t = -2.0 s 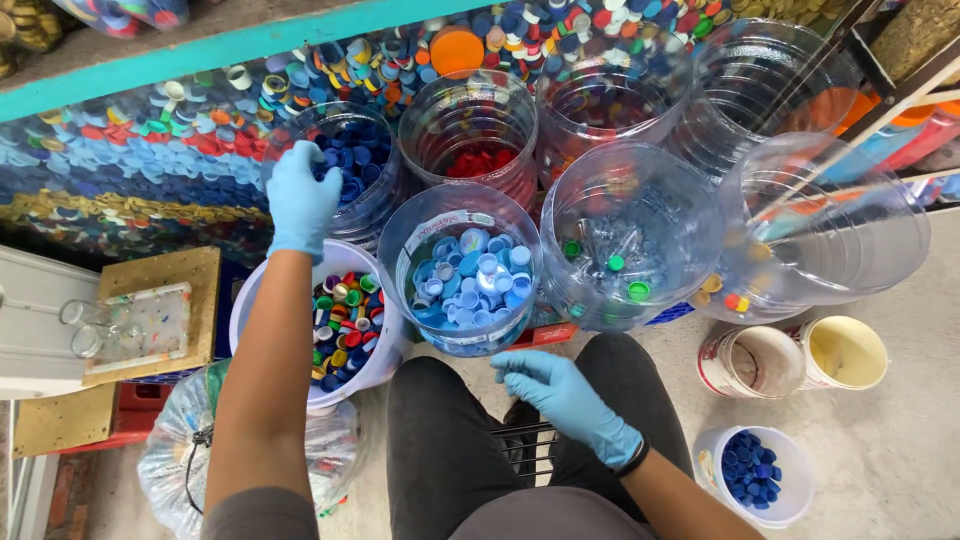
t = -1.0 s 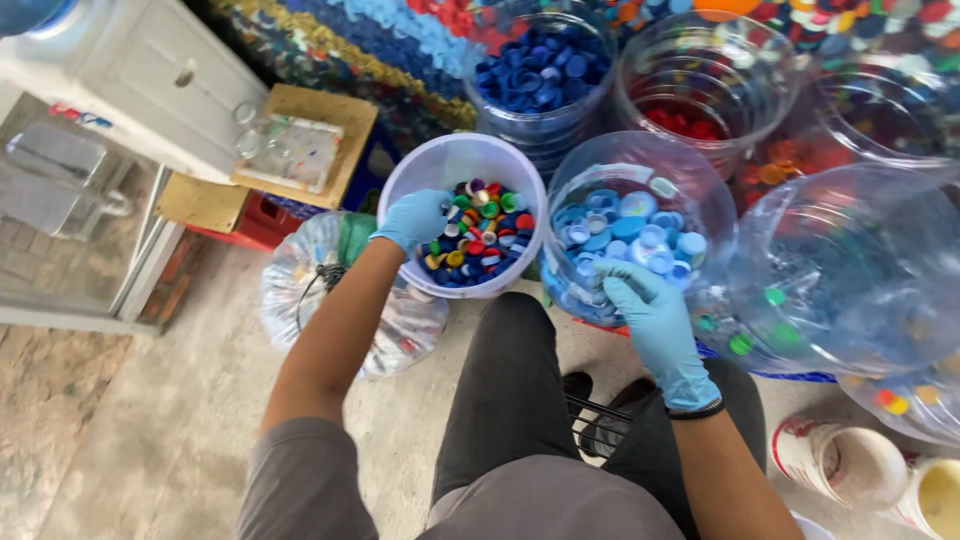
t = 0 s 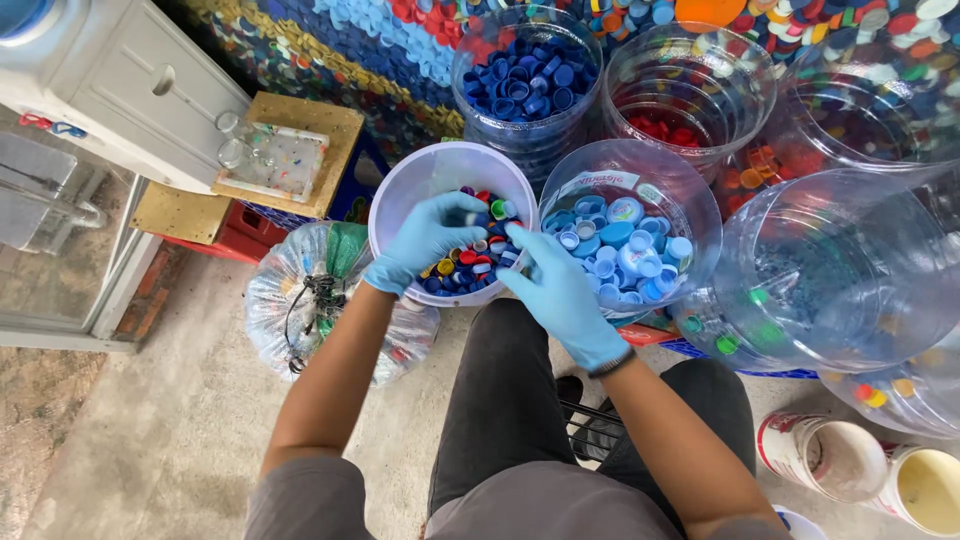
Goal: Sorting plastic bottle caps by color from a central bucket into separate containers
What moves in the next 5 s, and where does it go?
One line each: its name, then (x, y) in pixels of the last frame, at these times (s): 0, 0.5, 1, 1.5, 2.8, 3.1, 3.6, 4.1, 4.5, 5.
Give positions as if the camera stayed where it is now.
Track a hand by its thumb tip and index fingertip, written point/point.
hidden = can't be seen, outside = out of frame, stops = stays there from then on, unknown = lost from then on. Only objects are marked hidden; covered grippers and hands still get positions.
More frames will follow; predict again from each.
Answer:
bunch of dark blue bottle caps: (471, 219) (532, 162) hidden hidden hidden hidden hidden hidden hidden hidden
grayish white bottle cap: hidden hidden (507, 214) (750, 210) hidden hidden hidden hidden hidden hidden
white bottle cap: hidden hidden hidden hidden hidden hidden hidden (524, 248) (701, 271) outside
left hand: (495, 237)/(491, 205) (492, 207)/(494, 199) (508, 211)/(506, 193) (750, 223)/(759, 176) (436, 232)/(434, 230) (440, 219)/(441, 213) (455, 207)/(448, 211) (519, 254)/(533, 223) (668, 284)/(687, 235) (561, 233)/(562, 214)
right hand: (503, 266)/(511, 229) (519, 168)/(524, 136) (542, 122)/(541, 92) (730, 241)/(767, 190) (918, 148)/(929, 117) (640, 248)/(637, 212) (590, 288)/(589, 258) (536, 287)/(552, 240) (683, 279)/(711, 241) outside

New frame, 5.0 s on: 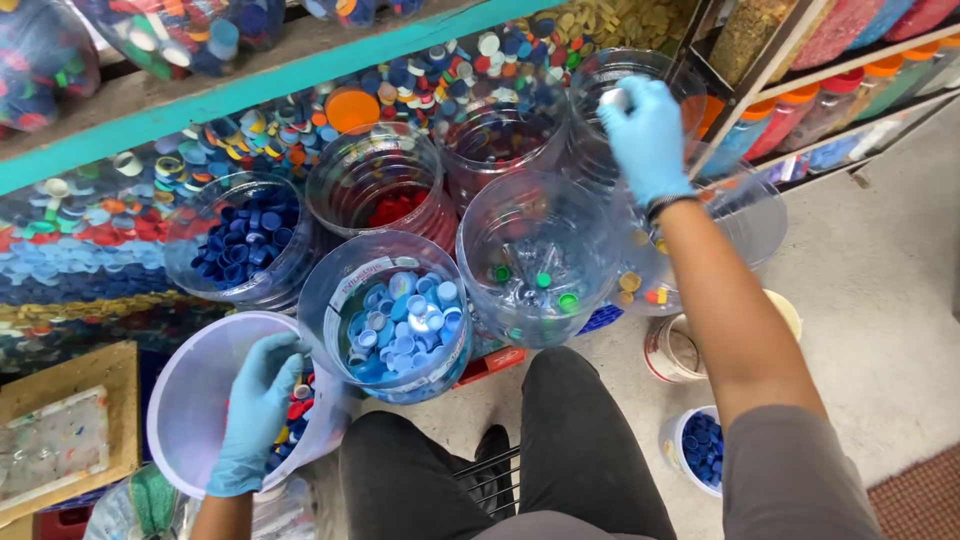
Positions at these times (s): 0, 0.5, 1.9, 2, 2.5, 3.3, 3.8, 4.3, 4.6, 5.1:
left hand: (299, 362)/(299, 343) (278, 437)/(289, 427) (318, 376)/(324, 351) (317, 377)/(322, 353) (321, 364)/(324, 353) (222, 320)/(223, 332) (267, 241)/(261, 231) (286, 234)/(260, 210) (222, 245)/(196, 228) (296, 443)/(288, 435)
right hand: (609, 99)/(612, 93) (624, 81)/(624, 76) (423, 353)/(410, 326) (427, 354)/(414, 329) (450, 359)/(439, 333) (428, 371)/(413, 347) (457, 372)/(444, 347) (467, 380)/(455, 356) (460, 389)/(446, 365) (418, 415)/(403, 390)

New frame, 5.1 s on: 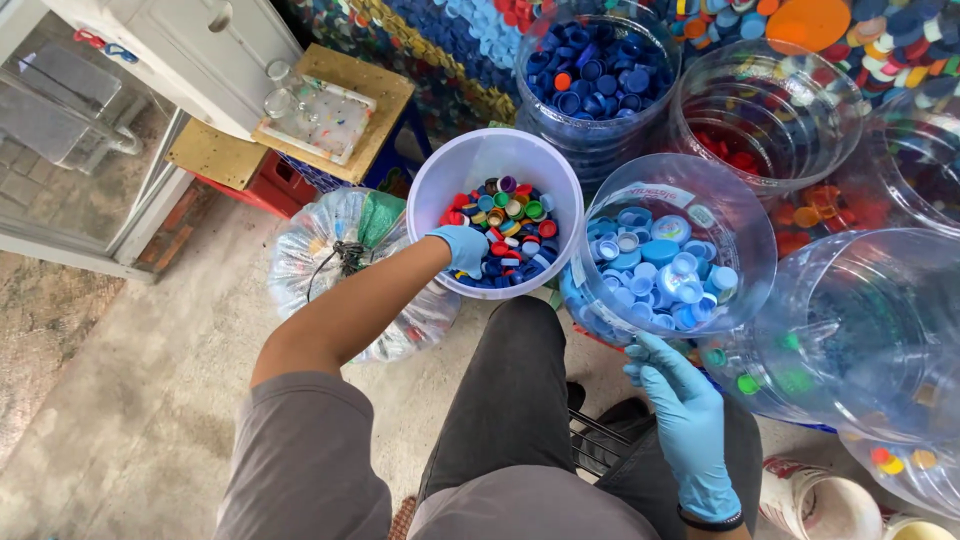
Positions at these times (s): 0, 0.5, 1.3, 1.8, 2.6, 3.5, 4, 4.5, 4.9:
left hand: (480, 274)/(475, 261) (494, 248)/(493, 245) (486, 235)/(487, 228) (473, 253)/(485, 238) (489, 248)/(497, 241) (537, 120)/(544, 128) (599, 28)/(586, 29) (550, 85)/(555, 71) (558, 79)/(572, 55)
right hand: (647, 370)/(644, 336) (616, 356)/(612, 324) (630, 366)/(627, 331) (622, 366)/(619, 332) (623, 365)/(618, 333) (626, 369)/(621, 337) (640, 369)/(634, 338) stops

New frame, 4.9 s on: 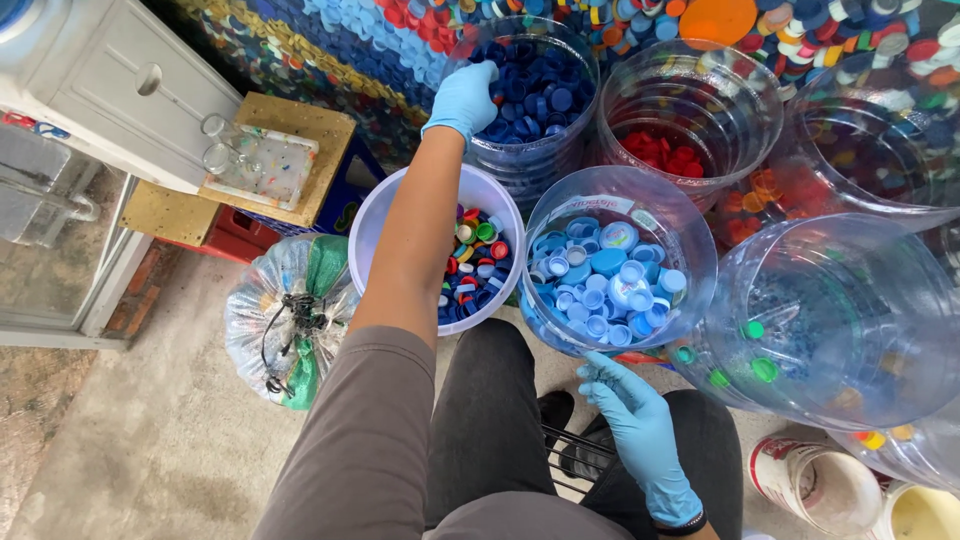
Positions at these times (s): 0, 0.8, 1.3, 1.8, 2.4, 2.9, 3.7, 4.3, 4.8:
dark blue bottle cap: (497, 90) (451, 194) (439, 245) (440, 259) (442, 250) (468, 209) hidden hidden hidden
left hand: (484, 103)/(495, 76) (459, 208)/(455, 194) (456, 260)/(444, 234) (447, 274)/(438, 257) (450, 263)/(441, 244) (438, 235)/(427, 209) (441, 251)/(437, 238) (448, 264)/(435, 255) (448, 253)/(432, 254)
right hand: (596, 386)/(592, 354) (542, 376)/(542, 341) (445, 266)/(452, 256) (446, 245)/(462, 235) (452, 239)/(457, 232) (465, 200)/(467, 198) (518, 164)/(515, 140) (528, 208)/(521, 185) (525, 225)/(520, 207)

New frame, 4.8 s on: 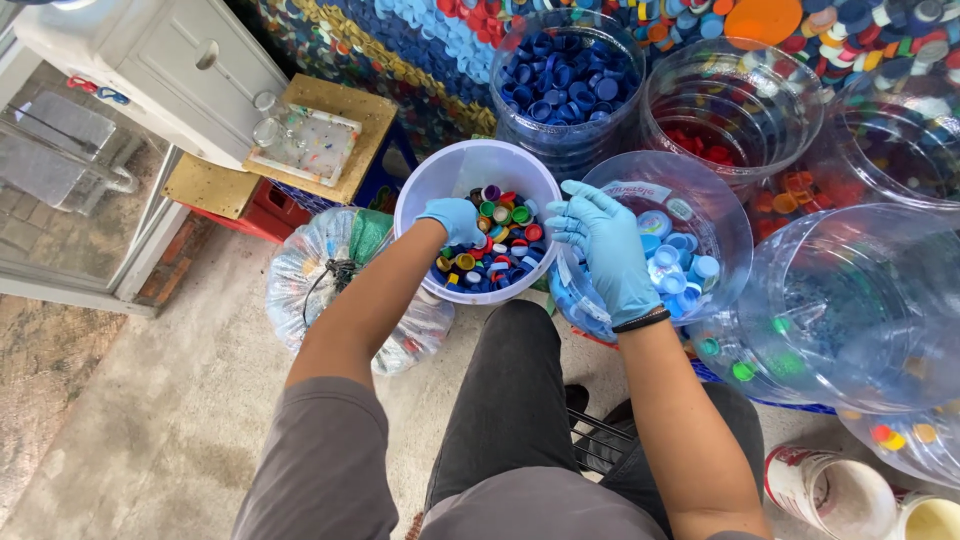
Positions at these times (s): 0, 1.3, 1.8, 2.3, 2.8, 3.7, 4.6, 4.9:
left hand: (484, 232)/(467, 233) (484, 193)/(485, 184) (558, 65)/(539, 68) (490, 142)/(488, 143) (460, 245)/(473, 239) (488, 251)/(481, 236) (504, 212)/(506, 224) (505, 195)/(507, 217)
right hand: (571, 197)/(566, 182) (485, 215)/(501, 172) (504, 263)/(507, 235) (523, 270)/(523, 237) (519, 281)/(517, 248) (520, 280)/(519, 250) (483, 246)/(506, 202) (490, 217)/(510, 188)

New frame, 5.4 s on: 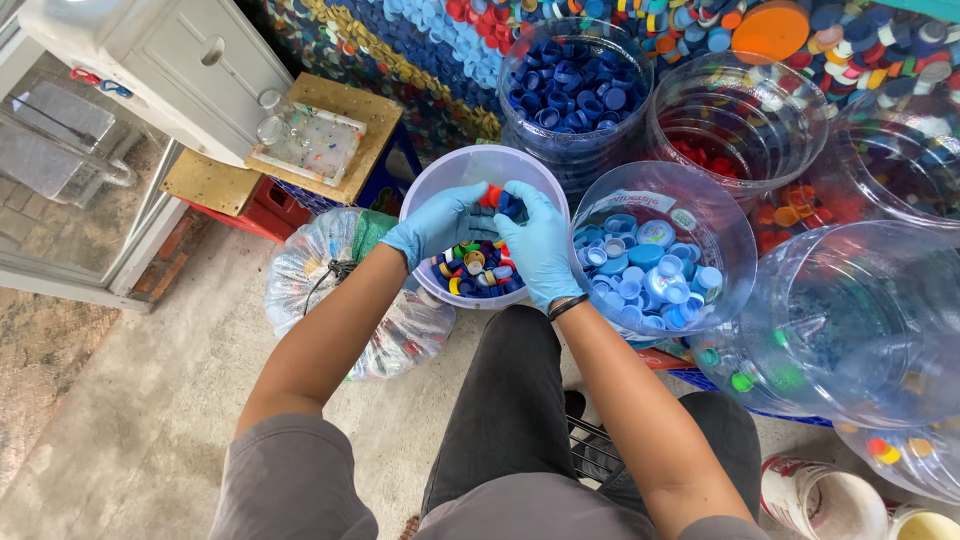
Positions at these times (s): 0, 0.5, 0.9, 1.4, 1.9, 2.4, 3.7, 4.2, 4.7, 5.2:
bunch of dark blue bottle caps: (511, 206) (555, 144) hidden hidden hidden hidden hidden hidden hidden hidden
orange-red bottle cap: (490, 197) (485, 207) (495, 203) (558, 205) (757, 189) (942, 183) hidden hidden hidden hidden
left hand: (493, 184)/(503, 200) (490, 197)/(499, 203) (497, 200)/(513, 199) (562, 203)/(570, 204) (561, 222)/(571, 221) (554, 241)/(565, 238) (502, 222)/(503, 217) (510, 232)/(523, 220) (528, 250)/(525, 236) (519, 224)/(515, 223)
right hand: (495, 214)/(509, 179) (551, 150)/(547, 129) (582, 112)/(596, 83) (561, 218)/(568, 189) (753, 196)/(754, 180) (957, 170)/outside (736, 132)/(759, 132) (661, 185)/(668, 156) (640, 278)/(641, 252) (649, 329)/(647, 302)

